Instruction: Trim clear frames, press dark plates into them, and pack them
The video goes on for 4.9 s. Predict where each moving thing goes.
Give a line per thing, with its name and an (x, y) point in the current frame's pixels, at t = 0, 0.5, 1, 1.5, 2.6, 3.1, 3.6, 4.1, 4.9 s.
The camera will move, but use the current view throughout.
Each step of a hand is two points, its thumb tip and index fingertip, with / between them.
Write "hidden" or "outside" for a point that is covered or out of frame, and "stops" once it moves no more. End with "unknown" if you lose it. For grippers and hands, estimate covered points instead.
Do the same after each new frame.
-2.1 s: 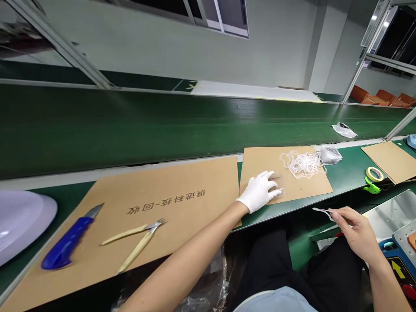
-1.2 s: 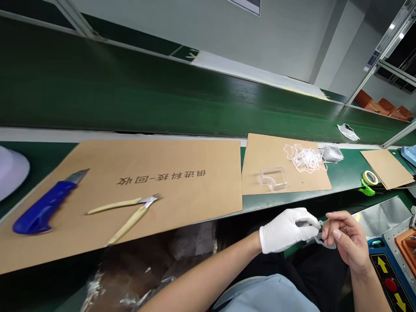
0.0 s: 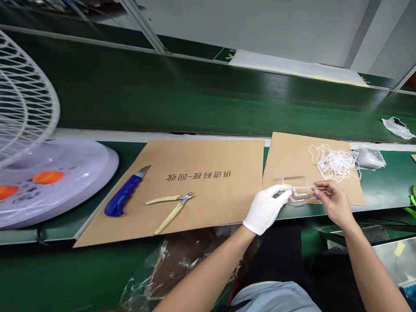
thin white gasket: (302, 192) (296, 183) (296, 183) (296, 183) (291, 184) (287, 185) (295, 183) stops
left hand: (290, 192)/(293, 193) (285, 181)/(286, 181) (284, 181)/(285, 181) (286, 179)/(283, 183) (280, 176)/(282, 175) (278, 176)/(280, 174) (285, 185)/(284, 173) (289, 184)/(288, 173) (294, 189)/(288, 171)
right hand: (314, 190)/(314, 185) (305, 174)/(307, 171) (303, 174)/(305, 171) (302, 174)/(304, 172) (294, 172)/(295, 176) (286, 175)/(290, 177) (295, 187)/(299, 173) unknown

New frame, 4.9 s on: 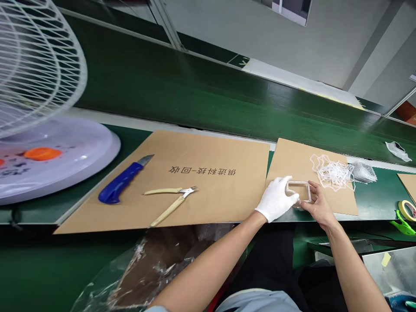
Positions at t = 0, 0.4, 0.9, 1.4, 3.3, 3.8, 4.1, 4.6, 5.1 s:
dark plate with silver rim: hidden hidden hidden hidden hidden hidden hidden (374, 284) (316, 295)
bubble wrap pouch: hidden hidden hidden hidden (360, 176) (362, 177) (370, 179) (373, 284) (316, 296)
left hand: (296, 194)/(291, 177) (299, 198)/(292, 177) (294, 190)/(291, 178) (291, 183)/(292, 181) (370, 183)/(360, 174) (366, 180)/(361, 176) (379, 178)/(376, 173) (349, 285)/(371, 266) (313, 283)/(317, 274)
right hand: (300, 201)/(308, 182) (302, 201)/(310, 183) (308, 199)/(310, 187) (309, 187)/(309, 181) unknown

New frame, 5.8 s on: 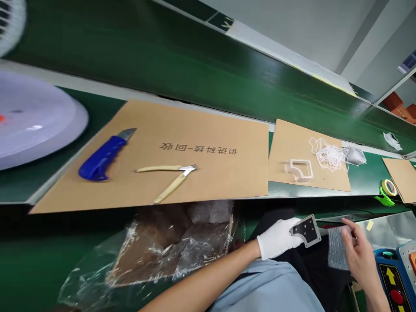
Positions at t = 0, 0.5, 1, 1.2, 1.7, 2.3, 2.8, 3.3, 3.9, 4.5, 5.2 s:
clear plastic frame: (299, 171) (299, 171) (299, 171) (299, 171) (299, 171) (302, 170) (302, 173) (304, 172) (305, 171) (306, 171) (308, 171)
dark plate with silver rim: (307, 231) (322, 228) (344, 237) (342, 233) (332, 203) (300, 157) (311, 163) (311, 165) stops
bubble wrap pouch: (339, 248) (285, 237) hidden hidden hidden hidden hidden hidden hidden hidden hidden
left hand: (302, 240)/(302, 235) (280, 236)/(278, 225) (211, 219)/(204, 218) (245, 217)/(247, 214) (314, 207)/(316, 198) (289, 160)/(288, 157) (303, 166)/(296, 167) (301, 167)/(293, 167) (298, 168)/(291, 168) (294, 171)/(293, 167) (302, 161)/(298, 161)
right hand: (341, 231)/(341, 221) (323, 237)/(322, 206) (341, 266)/(332, 214) (337, 261)/(329, 214) (323, 226)/(323, 191) (298, 182)/(306, 157) (298, 182)/(305, 160) (297, 182)/(305, 160) (297, 182)/(305, 160) (297, 182)/(305, 160) (304, 180)/(300, 174)

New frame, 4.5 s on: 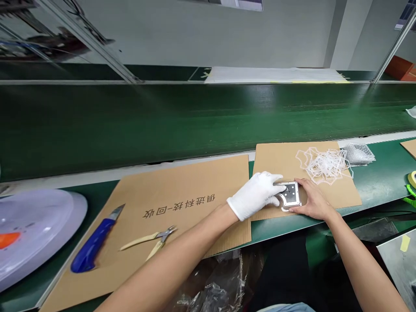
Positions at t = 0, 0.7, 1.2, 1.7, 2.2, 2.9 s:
clear plastic frame: (290, 198) (290, 200) (313, 223) hidden hidden hidden
dark plate with silver rim: (290, 193) (291, 194) (314, 219) hidden hidden hidden
left hand: (282, 198)/(281, 192) (285, 185)/(285, 183) unknown
right hand: (289, 210)/(293, 179) (294, 207)/(289, 200) outside outside outside outside

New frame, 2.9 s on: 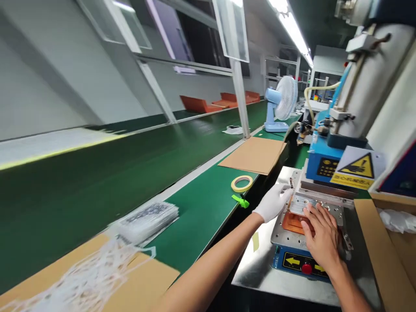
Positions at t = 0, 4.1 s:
perforated metal cover plate: (315, 208) (259, 251)

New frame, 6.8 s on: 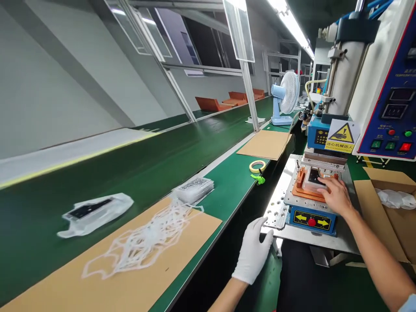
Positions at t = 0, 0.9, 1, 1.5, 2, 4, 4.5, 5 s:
perforated metal cover plate: (276, 211) (279, 198) (279, 199) (306, 182) (323, 184) (318, 176) stops
left hand: (270, 229)/(268, 215) (286, 209)/(276, 197) (285, 209)/(275, 198) (298, 191)/(304, 177) (319, 179)/(316, 177) (294, 177)/(296, 183) (292, 181)/(298, 181) unknown
right hand: (322, 188)/(318, 180) (334, 196)/(338, 187) (333, 196)/(339, 187) (330, 193)/(336, 185) (329, 195)/(335, 185) (300, 181)/(301, 180) stops

